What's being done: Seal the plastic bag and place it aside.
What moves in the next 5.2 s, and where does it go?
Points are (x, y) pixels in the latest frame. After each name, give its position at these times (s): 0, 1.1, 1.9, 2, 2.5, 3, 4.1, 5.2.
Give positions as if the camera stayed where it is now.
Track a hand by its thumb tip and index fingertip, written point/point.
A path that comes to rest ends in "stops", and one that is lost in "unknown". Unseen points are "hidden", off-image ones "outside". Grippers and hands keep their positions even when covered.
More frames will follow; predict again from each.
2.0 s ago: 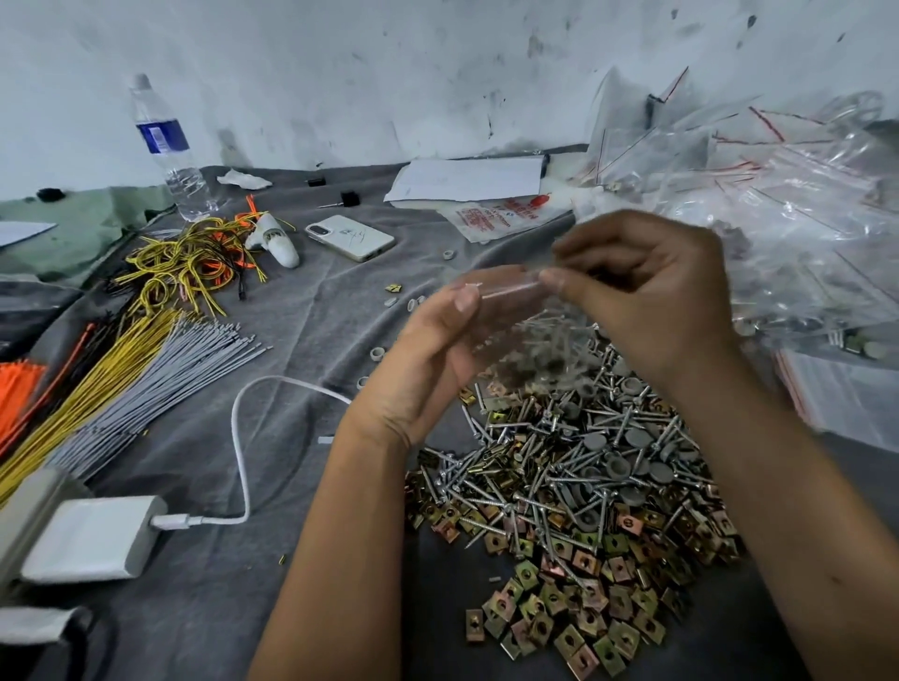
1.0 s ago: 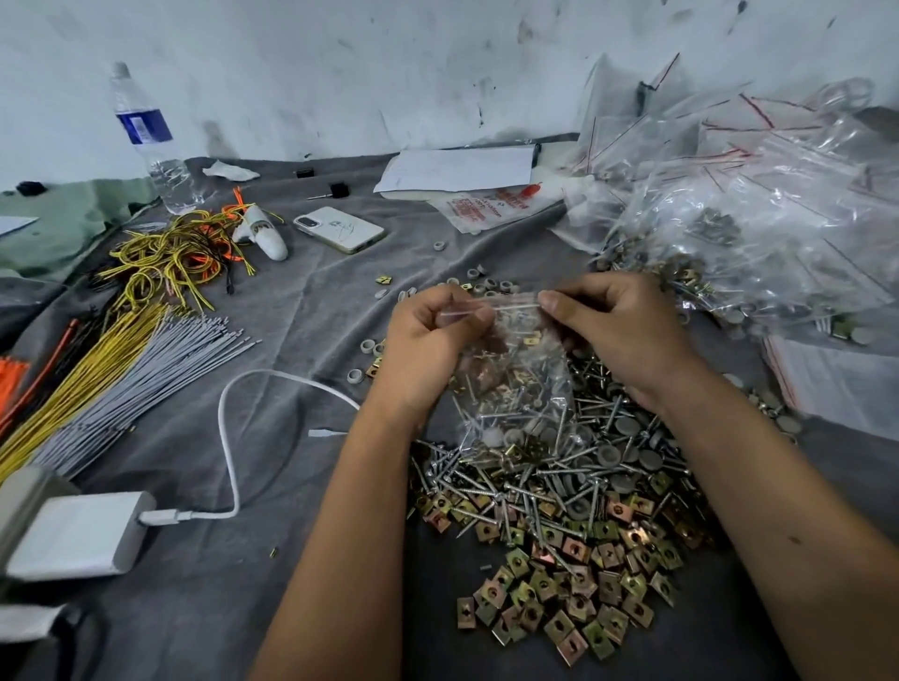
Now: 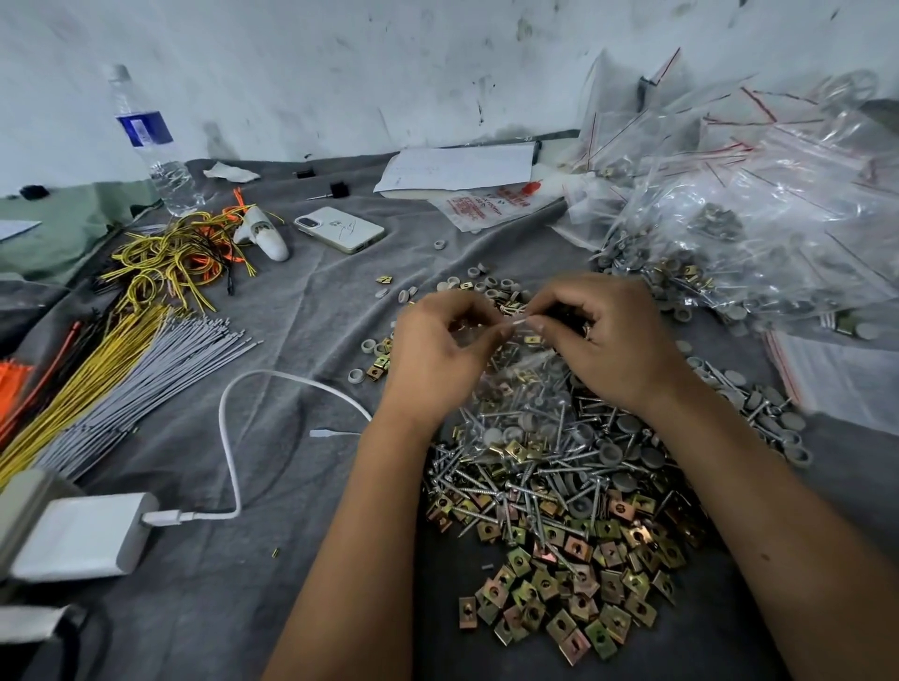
clear zip bag full of hardware: (517, 386) (525, 377) (550, 333) (630, 227) hidden hidden hidden hidden
small clear zip bag: hidden hidden hidden hidden outside (885, 385) outside outside
flat stack of empty zip bags: (837, 379) (837, 379) (837, 379) (837, 379) (837, 379) (874, 399) outside outside
left hand: (510, 330)/(501, 330) (498, 318)/(491, 325) (495, 245)/(489, 281) (519, 174)/(538, 221) (758, 293)/(751, 233) (831, 287)/(777, 321) outside/(894, 375) outside
right hand: (529, 323)/(528, 314) (547, 303)/(546, 299) (587, 257)/(582, 256) (681, 167)/(671, 177) (774, 396)/(837, 387) (834, 324)/(872, 364) (878, 338)/outside outside

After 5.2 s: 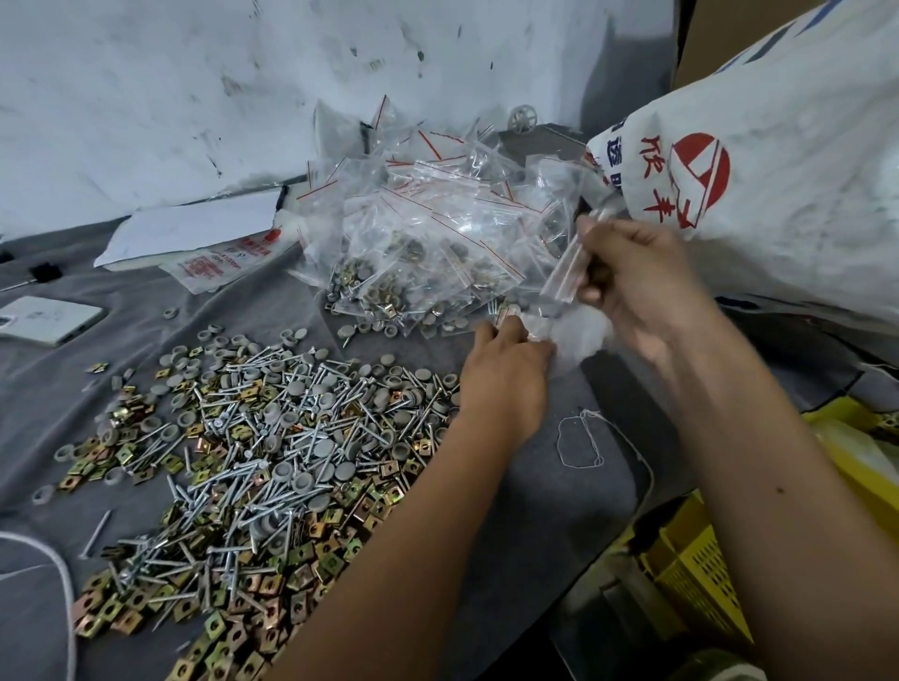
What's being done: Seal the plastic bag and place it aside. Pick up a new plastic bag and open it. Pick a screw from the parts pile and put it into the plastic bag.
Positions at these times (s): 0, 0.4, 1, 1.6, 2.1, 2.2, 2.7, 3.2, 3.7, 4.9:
small clear zip bag: (573, 302) (437, 266) (208, 354) (246, 382) (225, 355) (229, 357) (214, 338) (105, 347) (190, 379) (208, 379)
left hand: (532, 361)/(542, 357) (421, 330)/(442, 306) (185, 356)/(181, 353) (254, 371)/(268, 385) (248, 371)/(251, 391) (243, 371)/(241, 395) (206, 362)/(200, 375) (96, 360)/(93, 360) (196, 397)/(201, 406) (197, 383)/(192, 388)
right hand: (576, 222)/(577, 254) (478, 202)/(466, 217) (236, 322)/(273, 350) (227, 345)/(269, 363) (228, 352)/(246, 372) (236, 352)/(255, 373) (278, 341)/(290, 337) (256, 391)/(268, 375) (259, 417)/(248, 399) (252, 430)/(262, 408)

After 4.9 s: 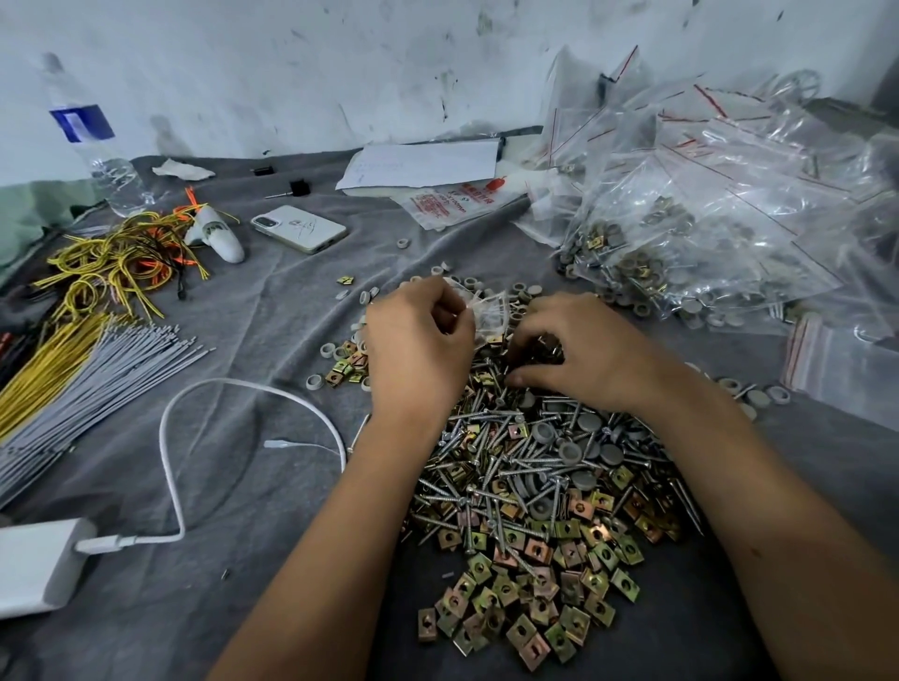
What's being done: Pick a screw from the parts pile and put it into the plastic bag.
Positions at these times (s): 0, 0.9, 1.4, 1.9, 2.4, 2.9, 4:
small clear zip bag: (485, 315) (490, 309) (494, 318) (483, 309) (489, 314) (493, 314) (502, 319)
left hand: (462, 316)/(462, 320) (469, 318)/(473, 326) (485, 324)/(483, 334) (455, 315)/(459, 323) (467, 313)/(473, 321) (466, 314)/(470, 326) (475, 315)/(477, 326)
right hand: (501, 378)/(509, 357) (527, 383)/(537, 367) (511, 330)/(507, 304) (511, 361)/(507, 333) (507, 336)/(497, 317) (556, 356)/(573, 346) (537, 357)/(532, 347)

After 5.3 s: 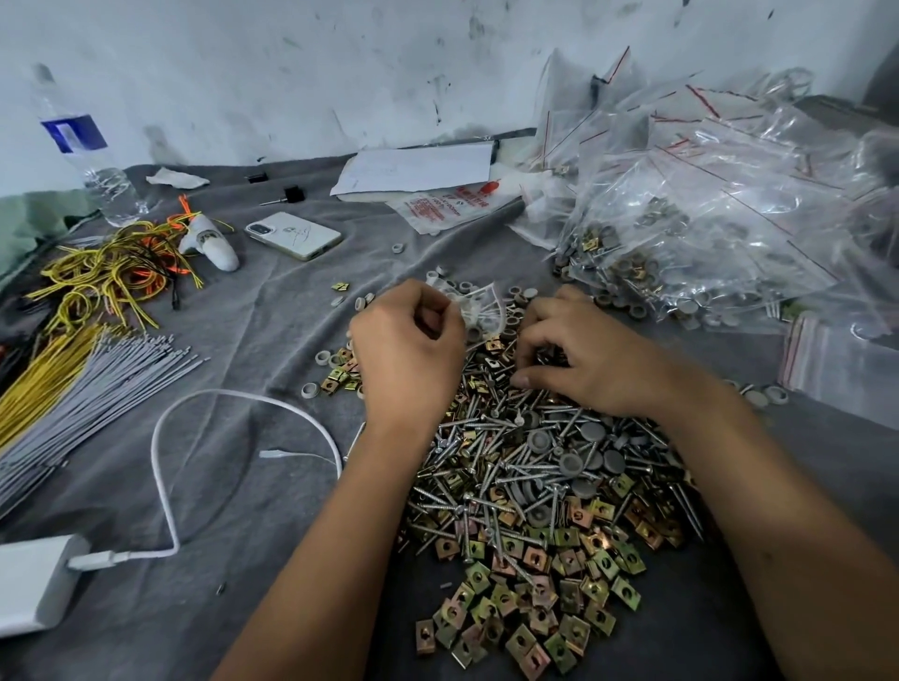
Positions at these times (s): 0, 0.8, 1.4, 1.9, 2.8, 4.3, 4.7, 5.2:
small clear zip bag: (478, 309) (500, 325) (468, 296) (496, 324) (500, 329) (505, 329) (486, 318) (485, 322)
silver screw: hidden hidden hidden hidden (510, 301) (533, 275) (504, 304) hidden
left hand: (449, 306)/(453, 316) (485, 318)/(486, 331) (438, 292)/(442, 304) (465, 314)/(468, 325) (471, 318)/(474, 331) (483, 326)/(483, 328) (463, 312)/(461, 319) (469, 318)/(465, 323)
right hand: (503, 382)/(519, 378) (497, 306)/(508, 291) (518, 384)/(534, 368) (520, 340)/(527, 319) (518, 313)/(518, 307) (537, 286)/(539, 287) (528, 304)/(533, 296) (508, 346)/(495, 327)

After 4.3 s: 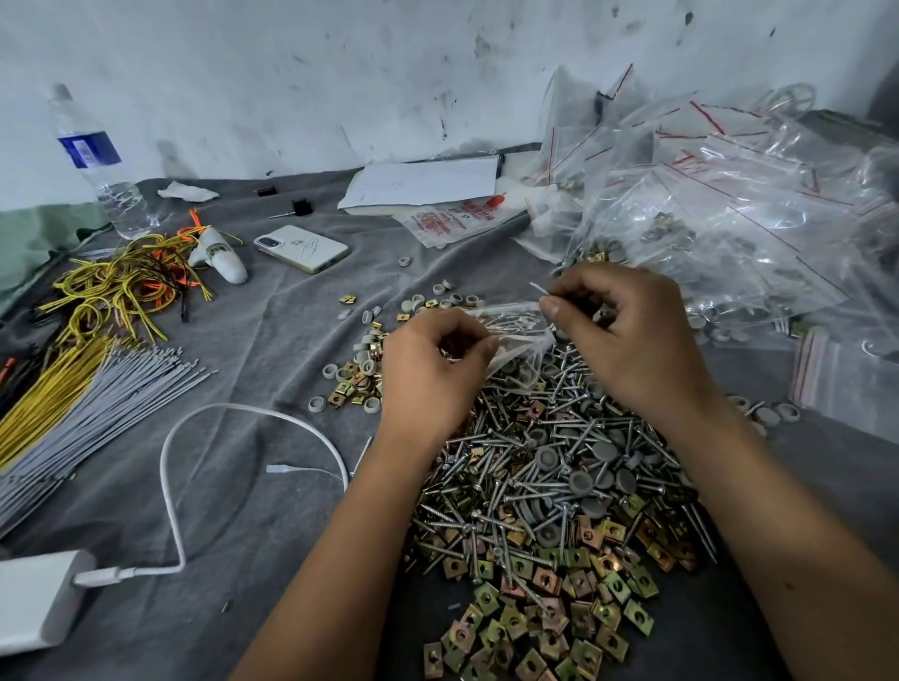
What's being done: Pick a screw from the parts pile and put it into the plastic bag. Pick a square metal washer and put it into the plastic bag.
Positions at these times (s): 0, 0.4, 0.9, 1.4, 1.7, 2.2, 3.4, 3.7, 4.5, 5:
small clear zip bag: (513, 344) (493, 332) (493, 337) (474, 357) (461, 351) (461, 351) (484, 324) (497, 334) (434, 298) (450, 313)
silver screw: (541, 291) (512, 320) hidden hidden hidden hidden hidden hidden hidden hidden
left hand: (491, 340)/(490, 343) (470, 326)/(468, 333) (476, 332)/(472, 338) (397, 303)/(431, 335) (308, 314)/(344, 320) (317, 308)/(344, 316) (454, 314)/(461, 331) (474, 319)/(477, 335) (406, 285)/(404, 306) (422, 312)/(445, 291)
right hand: (545, 301)/(547, 302) (535, 320)/(540, 311) (515, 361)/(503, 342) (531, 339)/(519, 324) (530, 399)/(541, 374) (530, 399)/(545, 392) (533, 370)/(533, 361) (526, 330)/(519, 315) (500, 382)/(486, 367) (513, 330)/(507, 324)

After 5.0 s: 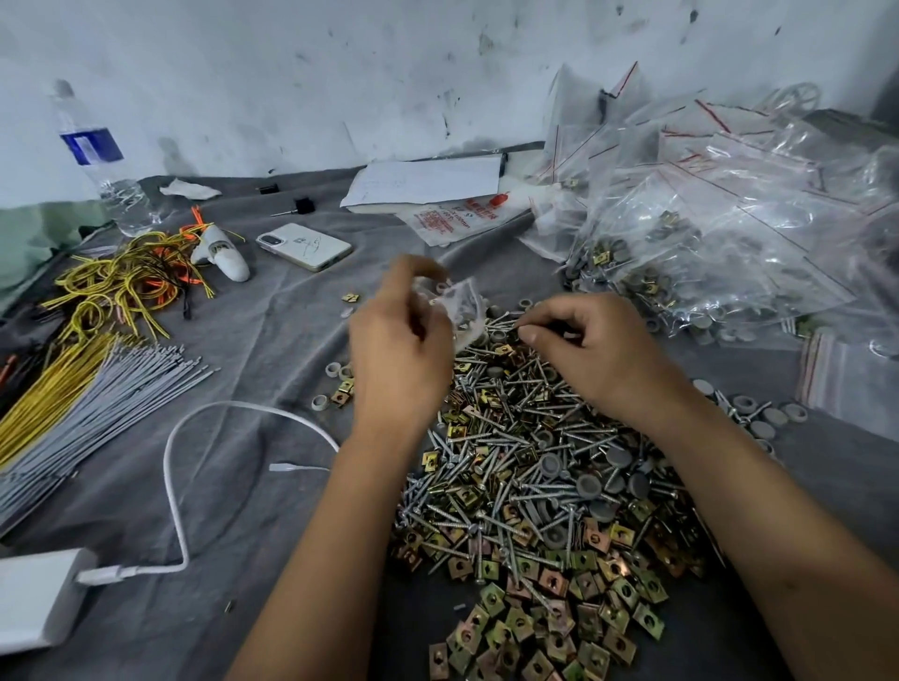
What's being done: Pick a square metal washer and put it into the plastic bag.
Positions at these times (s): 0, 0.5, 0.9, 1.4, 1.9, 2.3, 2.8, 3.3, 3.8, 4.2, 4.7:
small clear zip bag: (455, 312) (453, 310) (452, 307) (448, 305) (446, 308) (445, 305) (470, 341) (492, 316) (428, 326) stops
left hand: (427, 311)/(450, 289) (520, 351)/(518, 330) (509, 350)/(512, 340) (507, 353)/(519, 336) (515, 339)/(526, 325) (512, 357)/(515, 343) (423, 323)/(436, 327) (489, 335)/(489, 355) (502, 273)/(496, 266) (527, 280)/(507, 263) (529, 279)/(524, 268)
right hand: (518, 329)/(512, 323) (518, 338)/(511, 338) (513, 337)/(511, 345) (516, 337)/(511, 344) (512, 326)/(509, 346) (517, 336)/(521, 355) (527, 345)/(525, 335) (523, 343)/(517, 323) (505, 334)/(509, 311) (509, 340)/(513, 317) (516, 327)/(519, 314)

